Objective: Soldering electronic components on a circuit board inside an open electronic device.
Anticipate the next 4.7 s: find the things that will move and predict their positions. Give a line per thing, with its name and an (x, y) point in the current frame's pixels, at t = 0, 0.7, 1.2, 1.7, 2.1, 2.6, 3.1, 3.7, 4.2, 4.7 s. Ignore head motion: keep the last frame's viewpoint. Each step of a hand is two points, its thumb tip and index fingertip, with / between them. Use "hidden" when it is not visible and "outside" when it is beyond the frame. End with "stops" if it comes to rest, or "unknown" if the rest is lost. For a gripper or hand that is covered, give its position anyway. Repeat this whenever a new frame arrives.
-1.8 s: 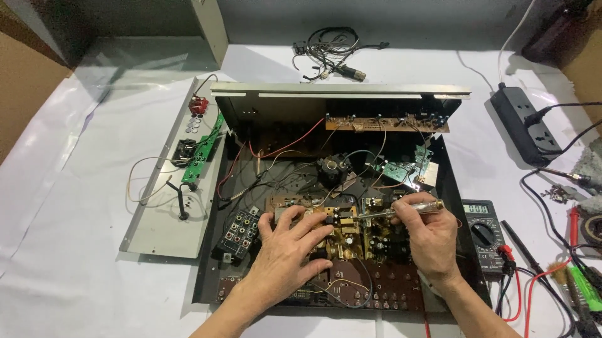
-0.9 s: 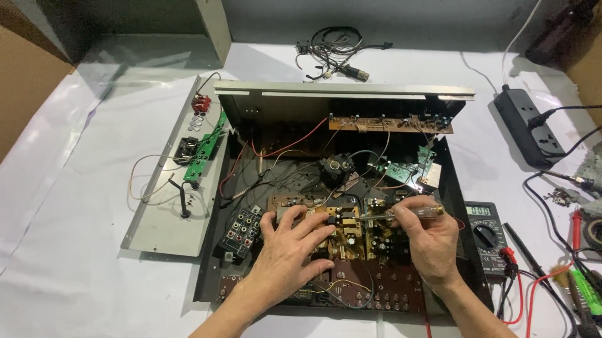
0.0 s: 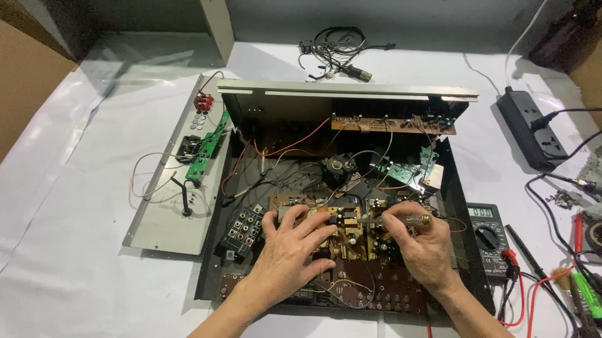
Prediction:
clear-handled tester screwdriver: (399, 221) (405, 218) stops
right hand: (387, 219)/(385, 220) (401, 210)/(393, 218) (407, 208)/(398, 216) (406, 209)/(399, 215) (402, 213)/(394, 216) (407, 210)/(398, 214) (406, 210)/(399, 215) stops

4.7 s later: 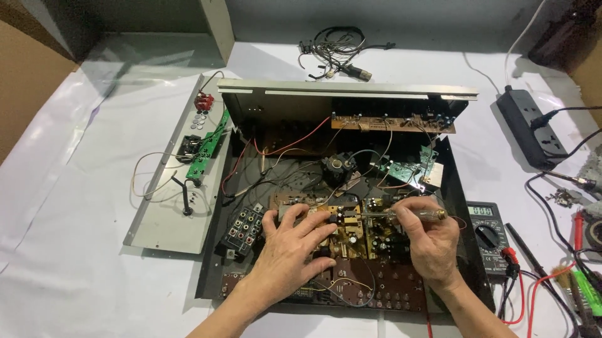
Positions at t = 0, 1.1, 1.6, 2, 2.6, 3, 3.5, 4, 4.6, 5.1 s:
clear-handled tester screwdriver: (406, 216) (405, 211) (402, 214) (403, 213) (402, 212) (402, 214) (411, 230) (375, 243) (372, 245) (379, 244)
left hand: (333, 265)/(333, 228) (332, 264)/(334, 228) (332, 264)/(334, 228) (332, 264)/(334, 228) (332, 264)/(334, 229) (333, 265)/(333, 228) (334, 263)/(333, 227) (328, 263)/(332, 227) (328, 263)/(329, 227) (321, 231)/(315, 216)
right hand: (402, 209)/(396, 214) (400, 209)/(393, 211) (398, 212)/(390, 212) (401, 212)/(392, 210) (399, 212)/(393, 209) (399, 212)/(391, 210) (401, 229)/(394, 226) (362, 246)/(361, 238) (360, 249)/(359, 240) (367, 245)/(364, 236)

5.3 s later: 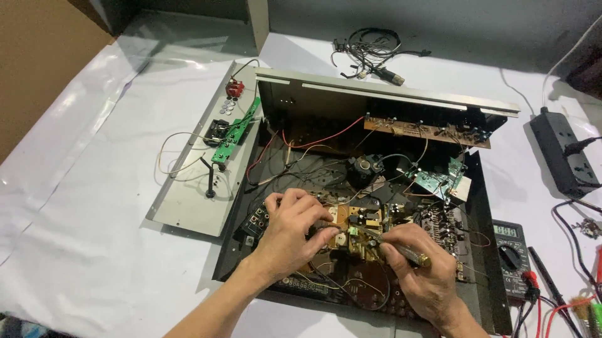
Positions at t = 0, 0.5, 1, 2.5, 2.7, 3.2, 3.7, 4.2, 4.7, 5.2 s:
clear-handled tester screwdriver: (397, 248) (405, 250) (398, 252) (411, 265) (427, 262) (426, 261) (427, 261) (435, 260) (428, 265) (423, 265)
left hand: (337, 234)/(327, 223) (341, 259)/(331, 235) (338, 259)/(331, 237) (330, 294)/(320, 279) (330, 307)/(323, 287) (311, 267)/(304, 271) (346, 276)/(331, 275) (337, 260)/(344, 262) (357, 274)/(356, 261) (350, 265)/(353, 263)
right hand: (386, 249)/(383, 239) (394, 249)/(389, 242) (388, 250)/(384, 247) (419, 259)/(406, 259) (429, 250)/(416, 259) (425, 251)/(413, 259) (427, 249)/(416, 262) (434, 249)/(423, 257) (426, 255)/(415, 262) (422, 257)/(412, 260)

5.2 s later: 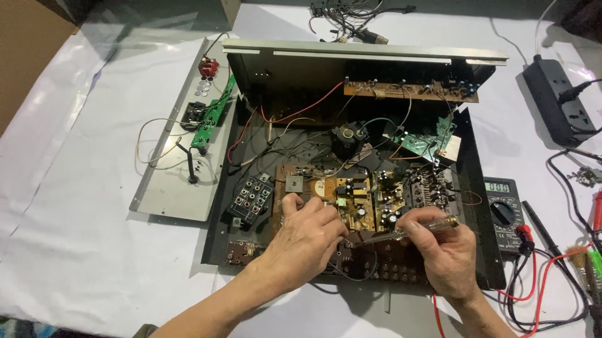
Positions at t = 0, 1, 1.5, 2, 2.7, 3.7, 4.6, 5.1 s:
right hand: (411, 223)/(401, 226) (404, 225)/(397, 230) (402, 226)/(394, 230) (400, 227)/(395, 233) (399, 226)/(392, 233) (403, 228)/(397, 234) (401, 224)/(394, 229) (398, 223)/(392, 230)

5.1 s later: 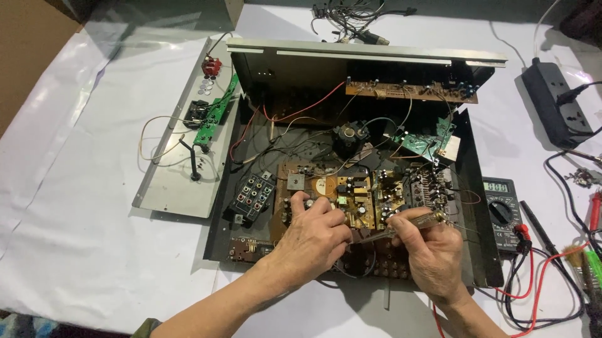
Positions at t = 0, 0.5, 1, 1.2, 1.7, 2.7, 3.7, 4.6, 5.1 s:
right hand: (398, 221)/(392, 227) (406, 218)/(394, 221) (403, 220)/(393, 223) (406, 218)/(396, 225) (404, 220)/(395, 225) (401, 223)/(395, 229) (404, 223)/(397, 228) (404, 221)/(397, 228) (399, 226)/(397, 250)

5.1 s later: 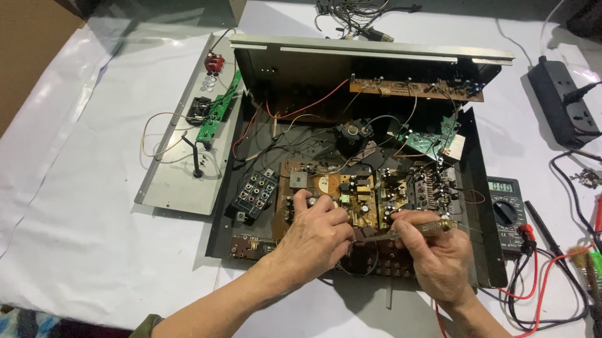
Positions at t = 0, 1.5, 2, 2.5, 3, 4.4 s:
right hand: (403, 226)/(400, 249) (410, 221)/(402, 235) (405, 226)/(399, 235) (401, 226)/(396, 237) (392, 241)/(391, 243) (404, 228)/(397, 233)

